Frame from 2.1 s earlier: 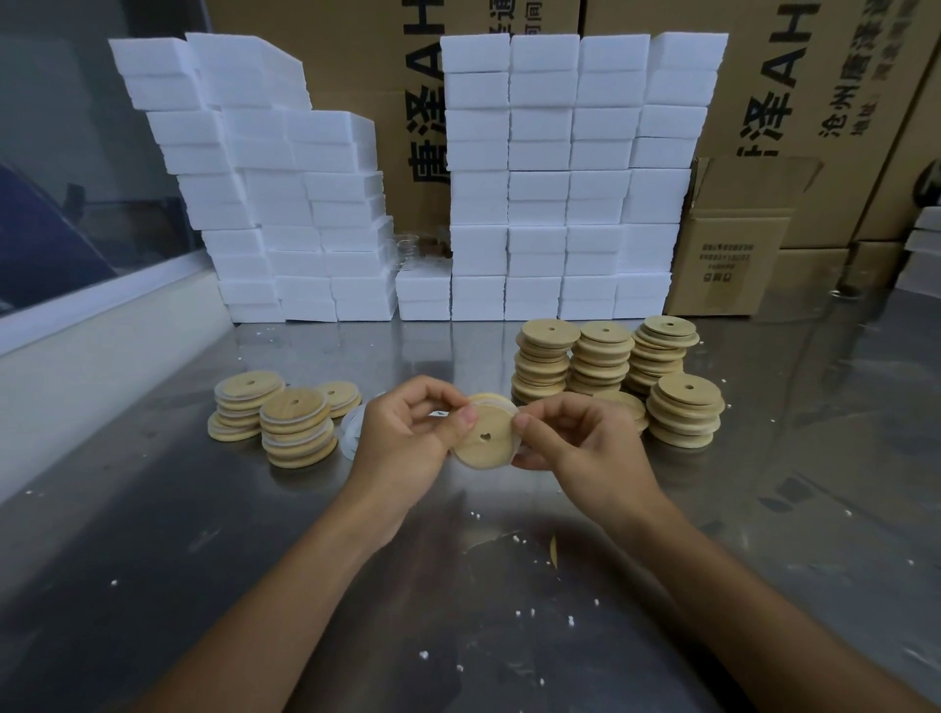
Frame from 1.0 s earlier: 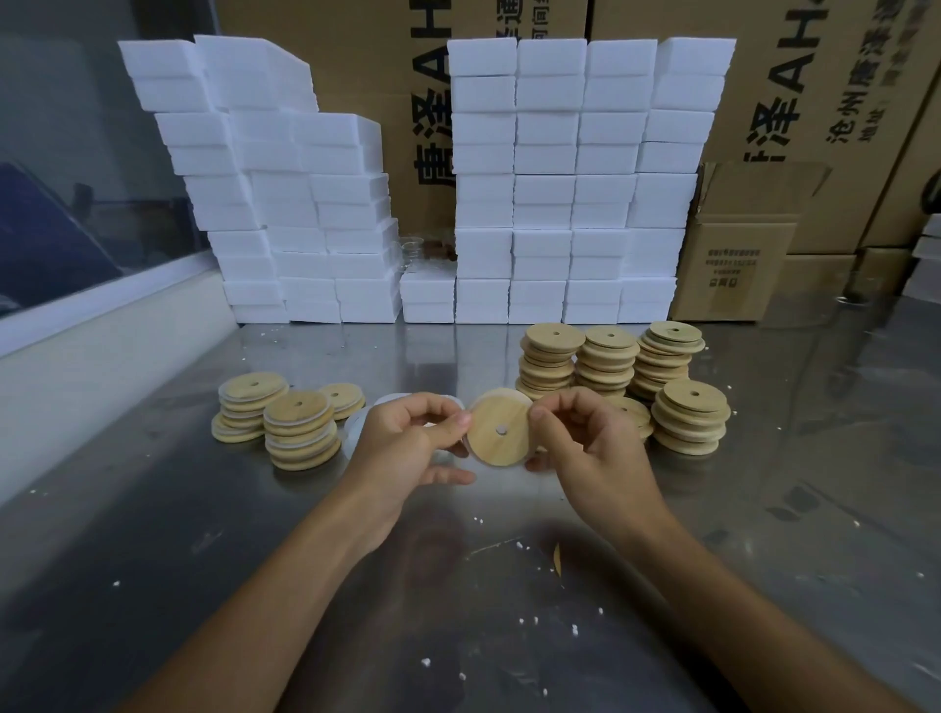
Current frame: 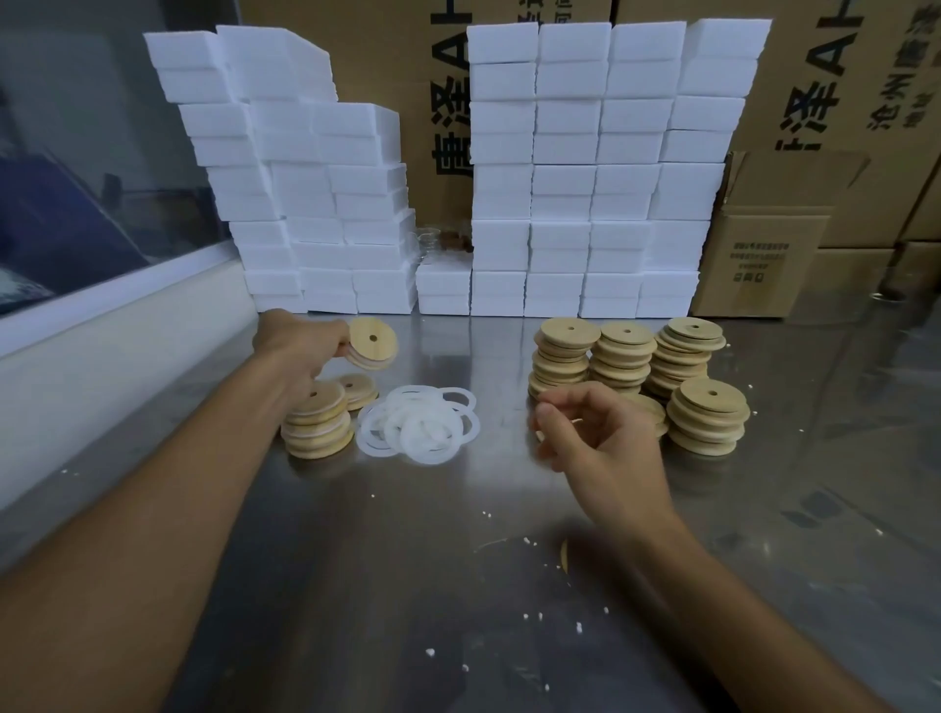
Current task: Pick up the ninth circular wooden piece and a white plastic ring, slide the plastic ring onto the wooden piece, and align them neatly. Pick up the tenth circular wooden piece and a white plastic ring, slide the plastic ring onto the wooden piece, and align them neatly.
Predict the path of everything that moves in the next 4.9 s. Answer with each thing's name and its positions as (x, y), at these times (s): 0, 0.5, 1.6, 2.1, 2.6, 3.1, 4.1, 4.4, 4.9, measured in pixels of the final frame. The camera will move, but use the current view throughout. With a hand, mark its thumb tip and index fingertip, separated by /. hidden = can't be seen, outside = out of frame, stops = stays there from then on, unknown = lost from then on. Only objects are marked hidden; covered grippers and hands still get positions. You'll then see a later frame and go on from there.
round wooden lid with white ring: (370, 341) (366, 373) stops
round wooden lid: hidden (547, 429) (546, 446) (527, 431) (514, 440) (511, 444) (503, 425) stops
left hand: (343, 333)/(339, 340) (315, 361)/(303, 360) (424, 411)/(430, 420) (470, 406)/(480, 423) (480, 411)/(485, 425) (477, 414)/(479, 426) (480, 417)/(471, 417) (480, 416)/(471, 415) (484, 411)/(485, 411)
right hand: (542, 409)/(540, 403) (551, 404)/(547, 399) (526, 465)/(558, 413) (511, 473)/(526, 402) (533, 418)/(526, 415) (533, 420)/(534, 427) stops

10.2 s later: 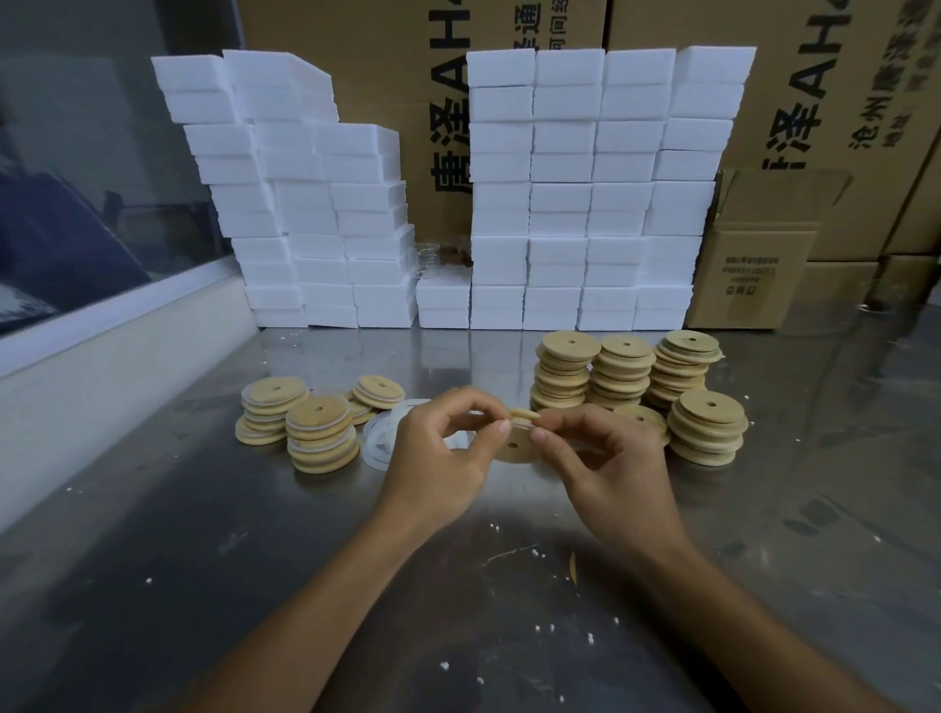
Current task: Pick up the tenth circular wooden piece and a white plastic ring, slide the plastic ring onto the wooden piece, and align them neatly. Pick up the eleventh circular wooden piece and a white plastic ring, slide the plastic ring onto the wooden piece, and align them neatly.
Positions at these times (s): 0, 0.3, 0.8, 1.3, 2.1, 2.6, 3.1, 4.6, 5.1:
round wooden lid: (516, 437) (513, 436) (535, 435) (458, 377) (264, 380) stops
white plastic ring: (516, 435) (514, 436) (533, 435) (459, 380) (264, 385) hidden hidden hidden hidden
round wooden lid: (644, 419) (644, 419) hidden hidden hidden hidden (613, 431) (535, 446) (529, 456)
left hand: (504, 422)/(508, 422) (494, 418)/(499, 424) (494, 427)/(496, 435) (420, 396)/(431, 405) (249, 397)/(264, 394) (347, 377)/(355, 380) (460, 444)/(453, 449) (495, 425)/(498, 445) (519, 433)/(506, 433)
right hand: (531, 437)/(532, 424) (529, 435)/(531, 425) (549, 422)/(550, 408) (568, 410)/(564, 408) (575, 407)/(571, 407) (586, 459)/(594, 423) (600, 459)/(606, 438) (543, 433)/(544, 425) (534, 440)/(537, 435)

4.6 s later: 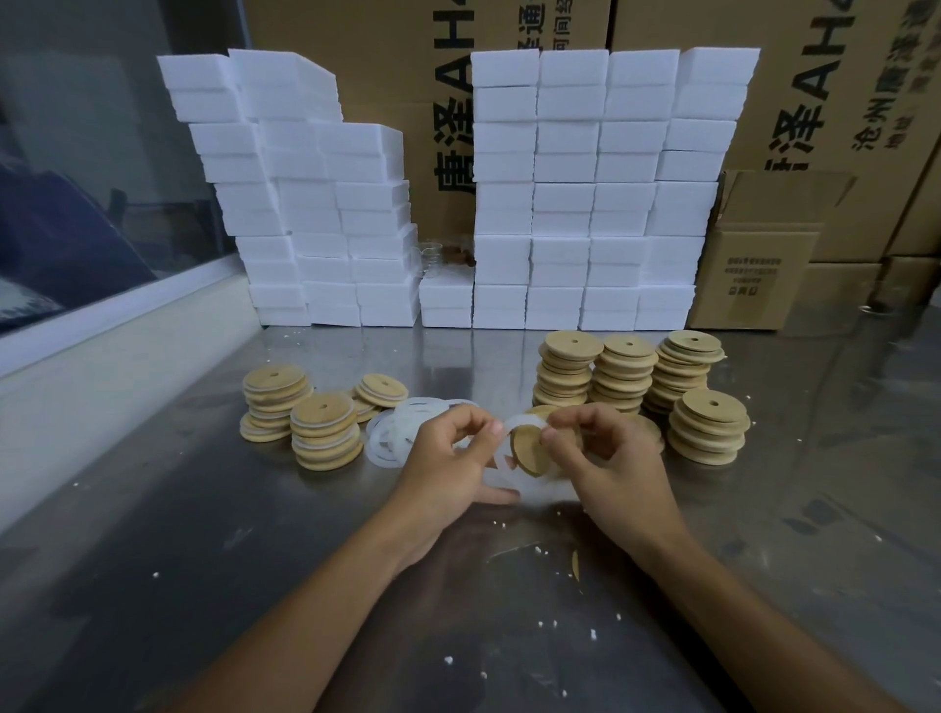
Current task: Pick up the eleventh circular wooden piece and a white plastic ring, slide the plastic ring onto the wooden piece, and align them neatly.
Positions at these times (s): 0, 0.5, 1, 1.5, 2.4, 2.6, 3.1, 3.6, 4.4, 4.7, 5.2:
round wooden lid: (538, 444) (532, 454) (520, 452) (511, 448) (512, 438) (512, 438) (516, 443) (517, 442) stops
left hand: (498, 423)/(501, 443) (522, 431)/(509, 431) (499, 427)/(498, 437) (486, 434)/(482, 445) (492, 424)/(496, 426) (488, 425)/(490, 427) (505, 430)/(510, 427) (507, 431)/(508, 429) (516, 423)/(504, 423) (507, 430)/(500, 427) (504, 428)/(495, 431)
right hand: (546, 431)/(547, 423) (537, 438)/(540, 433) (538, 435)/(536, 436) (539, 444)/(538, 446) (538, 437)/(538, 433) (542, 438)/(542, 435) (535, 441)/(533, 434) (538, 439)/(539, 438) (545, 431)/(546, 423) (552, 430)/(550, 433) (549, 423)/(547, 421)

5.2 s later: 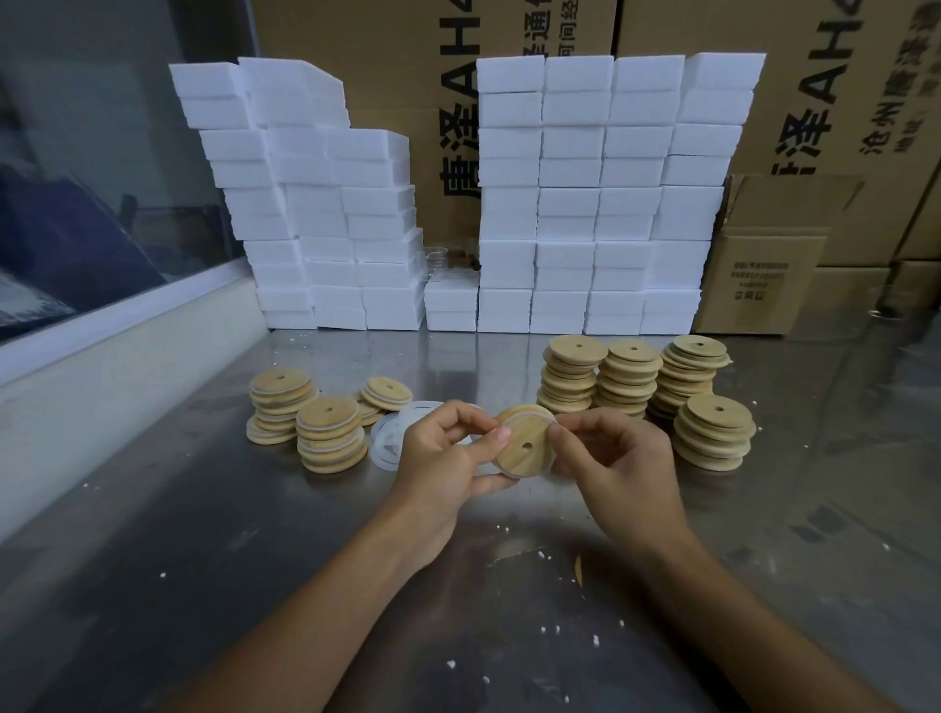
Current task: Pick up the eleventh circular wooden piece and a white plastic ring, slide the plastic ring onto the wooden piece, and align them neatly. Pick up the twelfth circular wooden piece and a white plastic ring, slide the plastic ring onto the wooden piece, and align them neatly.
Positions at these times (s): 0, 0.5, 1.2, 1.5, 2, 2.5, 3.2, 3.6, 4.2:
round wooden lid: (525, 441) (519, 450) (517, 443) (515, 437) (532, 449) (529, 437) (356, 370) (331, 398) (330, 400)
white plastic ring: (525, 442) (519, 449) (517, 442) (515, 437) (531, 447) (529, 437) (356, 375) (331, 403) hidden
round wooden lid: (636, 437) (636, 437) (636, 437) (636, 437) (636, 437) (636, 437) (636, 437) (636, 437) (623, 454)
left hand: (507, 432)/(498, 436) (503, 435)/(505, 437) (491, 425)/(491, 432) (484, 420)/(486, 427) (503, 440)/(503, 437) (497, 431)/(497, 441) (356, 388)/(363, 386) (333, 419)/(343, 412) (473, 467)/(457, 461)
right hand: (552, 428)/(551, 426) (544, 441)/(540, 436) (548, 434)/(543, 432) (545, 436)/(544, 435) (556, 430)/(553, 431) (543, 434)/(555, 419) (583, 465)/(597, 432) (593, 469)/(613, 433) (599, 459)/(613, 441)

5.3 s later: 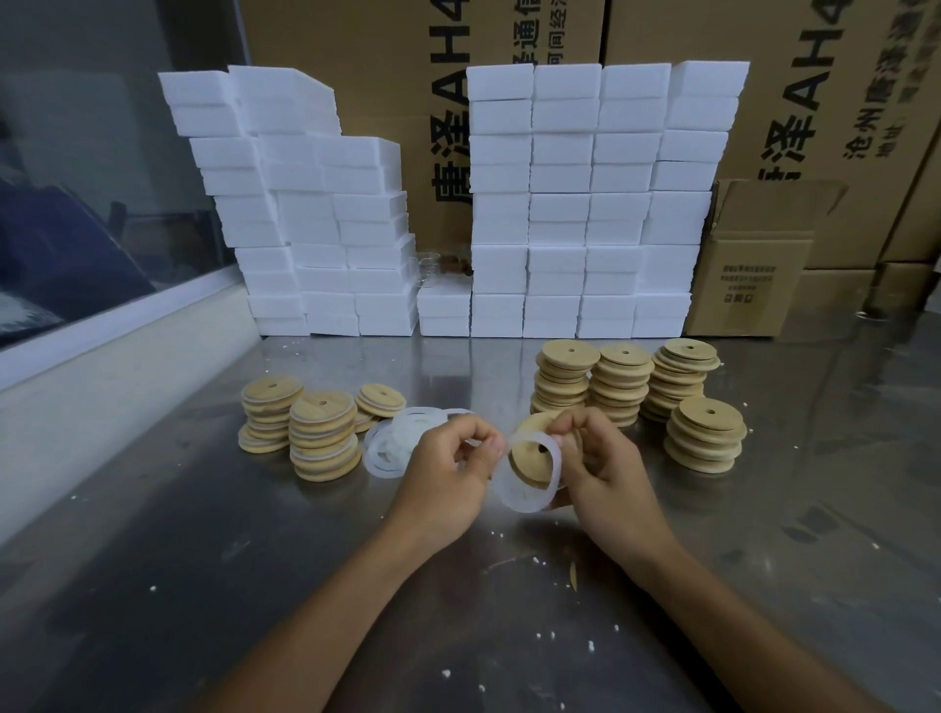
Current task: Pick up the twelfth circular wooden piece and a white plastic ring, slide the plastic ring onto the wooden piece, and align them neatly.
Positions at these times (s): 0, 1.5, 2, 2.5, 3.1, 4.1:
round wooden lid: (541, 448) (522, 473) (517, 476) (515, 473) (504, 474) (504, 458)
white plastic ring: (526, 472) (520, 475) (517, 480) (515, 479) (503, 479) (503, 464)
left hand: (496, 436)/(504, 454) (498, 447)/(500, 454) (491, 458)/(488, 462) (487, 461)/(490, 462) (495, 457)/(497, 457) (477, 443)/(481, 445)
right hand: (556, 434)/(551, 440) (532, 445)/(537, 453) (539, 462)/(540, 467) (539, 464)/(540, 465) (526, 473)/(523, 464) (530, 462)/(535, 460)

